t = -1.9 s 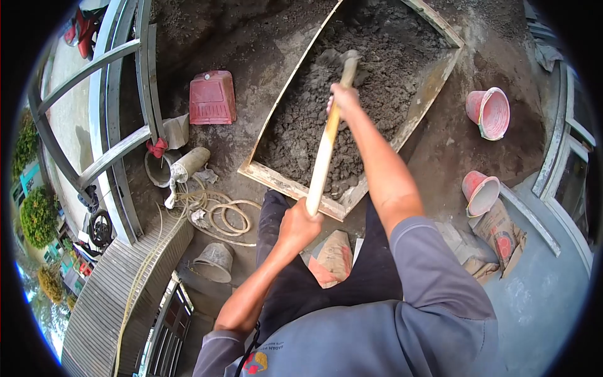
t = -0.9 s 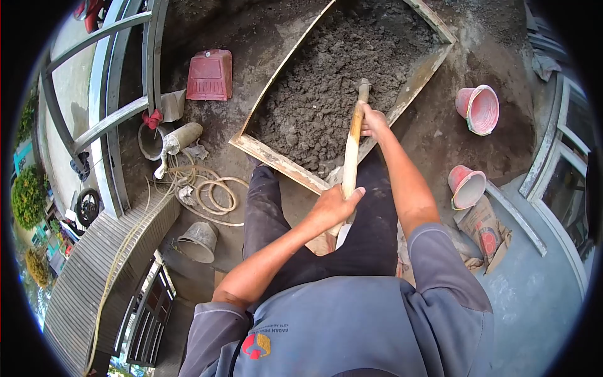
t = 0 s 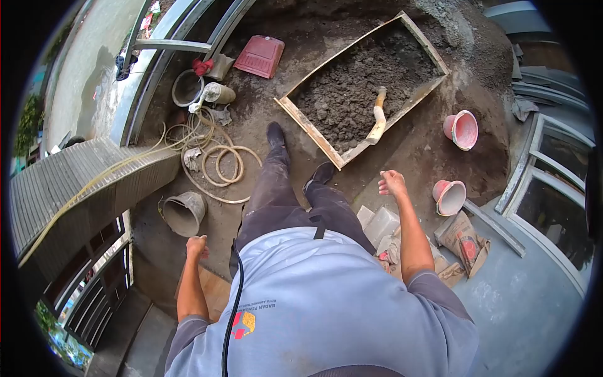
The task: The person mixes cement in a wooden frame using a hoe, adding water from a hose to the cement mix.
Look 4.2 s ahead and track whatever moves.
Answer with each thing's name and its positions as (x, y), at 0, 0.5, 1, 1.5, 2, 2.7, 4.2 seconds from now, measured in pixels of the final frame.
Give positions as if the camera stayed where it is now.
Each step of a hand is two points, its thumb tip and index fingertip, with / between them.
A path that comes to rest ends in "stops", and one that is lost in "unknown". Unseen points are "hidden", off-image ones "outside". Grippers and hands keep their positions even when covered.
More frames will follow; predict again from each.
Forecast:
beige water hose: (224, 166) (224, 166) (224, 166) (224, 166) (224, 166) (219, 157) (251, 144)
left hand: (203, 235)/(203, 242) (184, 241)/(187, 247) (185, 231)/(187, 238) (190, 158)/(188, 153) (196, 145)/(197, 141) (239, 141)/(236, 135) (297, 114)/(293, 109)
right hand: (381, 172)/(381, 176) (333, 186)/(336, 188) (269, 151)/(275, 156) (189, 117)/(196, 109) (192, 109)/(194, 107) (193, 112)/(194, 109) (321, 80)/(317, 86)

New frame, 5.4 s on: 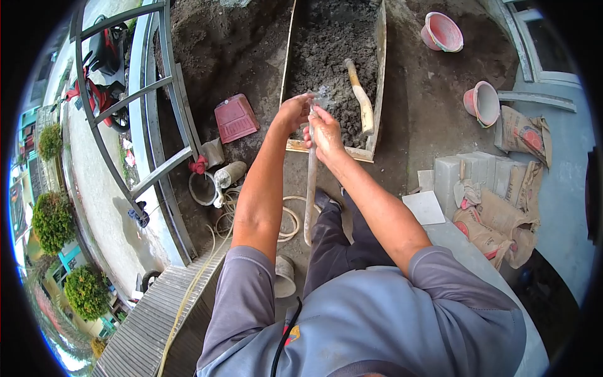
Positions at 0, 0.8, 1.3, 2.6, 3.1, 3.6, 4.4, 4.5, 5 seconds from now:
beige water hose: (311, 188) (282, 188) (304, 199) (312, 193) (311, 185) (315, 171) (299, 193) (296, 196) (288, 207)
left hand: (305, 95)/(313, 97) (279, 221)/(274, 210) (302, 232)/(298, 218) (309, 238)/(304, 223) (308, 228)/(303, 212) (316, 213)/(310, 195) (297, 234)/(292, 219) (294, 235)/(289, 221) (285, 244)/(278, 232)
right hand: (310, 116)/(313, 108) (327, 112)/(330, 108) (356, 127)/(355, 131) (368, 99)/(367, 95) (373, 81)/(371, 76) (398, 63)/(396, 60) (348, 101)/(347, 95) (343, 103)/(342, 97) (324, 124)/(325, 125)

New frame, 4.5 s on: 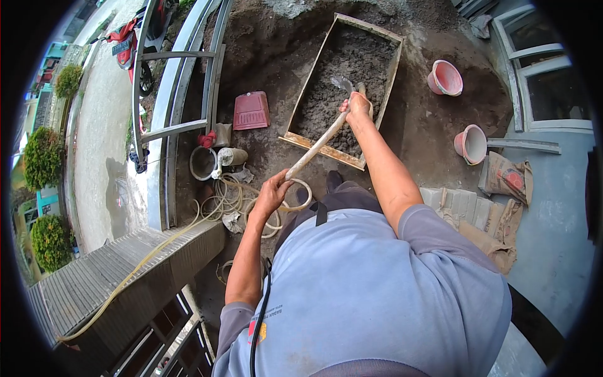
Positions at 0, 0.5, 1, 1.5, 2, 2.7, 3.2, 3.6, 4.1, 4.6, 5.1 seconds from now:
beige water hose: (295, 170) (284, 180) (291, 171) (298, 163) (293, 182) (297, 184) (294, 161) (319, 134) (334, 127) (324, 127) (320, 130)
left hand: (291, 182)/(290, 171) (279, 194)/(276, 183) (289, 182)/(287, 170) (294, 175)/(292, 162) (289, 191)/(287, 180) (291, 194)/(289, 182) (292, 173)/(288, 162) (318, 144)/(316, 134) (332, 136)/(328, 125) (324, 137)/(320, 129) (322, 139)/(318, 130)
right hand: (353, 96)/(352, 92) (334, 112)/(334, 113) (358, 103)/(360, 100) (367, 97)/(368, 94) (357, 133)/(358, 131) (358, 139)/(358, 139) (349, 84)/(348, 83) (381, 56)/(379, 56) (403, 59)/(401, 58) (379, 50)/(378, 49) (371, 47)/(370, 46)

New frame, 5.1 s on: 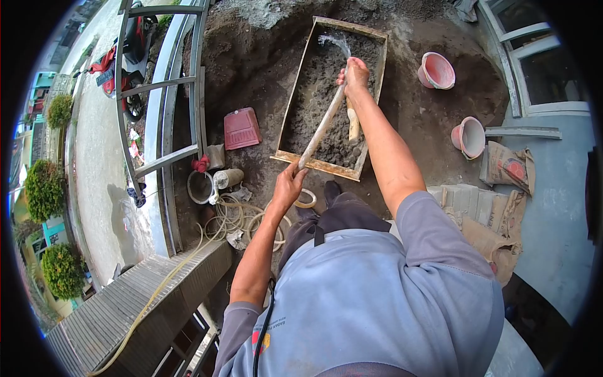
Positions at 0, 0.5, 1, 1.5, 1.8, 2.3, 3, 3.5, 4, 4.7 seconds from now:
beige water hose: (304, 160) (312, 162) (281, 202) (298, 211) (282, 217) (299, 184) (314, 157) (325, 199) (336, 209) (333, 216)
left hand: (306, 170)/(302, 161) (312, 174)/(307, 163) (277, 217)/(273, 208) (291, 225)/(287, 214) (278, 233)/(274, 223) (295, 202)/(290, 190) (311, 174)/(306, 171) (288, 195)/(285, 189) (214, 196)/(214, 204) (216, 198)/(207, 193)
right hand: (350, 59)/(348, 58) (362, 69)/(363, 67) (329, 135)/(329, 134) (348, 157)/(347, 155) (317, 147)/(317, 144) (348, 110)/(348, 106) (364, 73)/(362, 72) (330, 106)/(331, 106) (317, 130)/(317, 130) (320, 137)/(324, 134)

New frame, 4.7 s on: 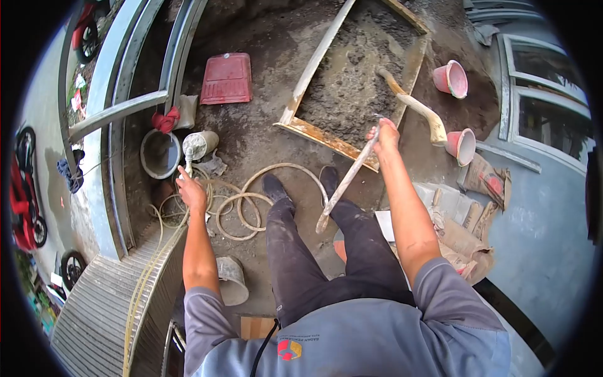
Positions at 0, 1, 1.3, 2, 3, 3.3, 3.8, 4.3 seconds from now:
wooden-handled hoe: (407, 99) (407, 99) (407, 99) (407, 99) (411, 95) (411, 104) (399, 105) (390, 119)
beige water hose: (325, 203) (248, 216) (255, 214) stops
left hand: (195, 178)/(181, 169) (181, 305)/(173, 310) (246, 291)/(240, 289) (433, 181)/(412, 174) (437, 125)/(434, 127) (437, 136)/(434, 142) (429, 155)/(423, 156) (413, 181)/(408, 184)
right hand: (380, 119)/(383, 118) (433, 231)/(433, 228) (425, 250)/(424, 249) (450, 223)/(447, 221) (484, 168)/(480, 169) (494, 120)/(491, 121) (414, 82)/(415, 94) (393, 101)/(396, 105)

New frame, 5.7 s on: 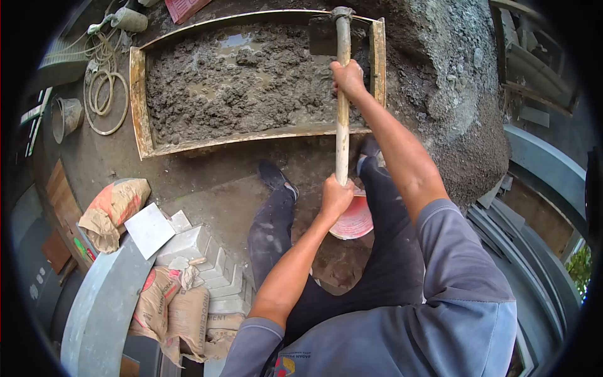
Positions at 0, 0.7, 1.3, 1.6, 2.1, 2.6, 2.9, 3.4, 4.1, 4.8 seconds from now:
wooden-handled hoe: (343, 90) (338, 121) (353, 99) (334, 125) (350, 76) (349, 93) (330, 124) (329, 83) (321, 45) (377, 65)
left hand: (348, 180)/(343, 182) (353, 218)/(350, 218) (360, 176)/(355, 175) (337, 215)/(332, 213) (364, 147)/(360, 149) (356, 171)/(349, 168) (330, 214)/(326, 211) (364, 160)/(361, 162) (417, 93)/(417, 99) (446, 107)/(446, 111)
right hand: (334, 64)/(339, 70) (328, 106)/(333, 110) (342, 80)/(344, 87) (324, 108)/(328, 113) (339, 59)/(345, 62) (340, 73)/(343, 80) (322, 106)/(326, 110) (313, 69)/(318, 74) (291, 43)/(302, 41) (352, 63)/(362, 66)

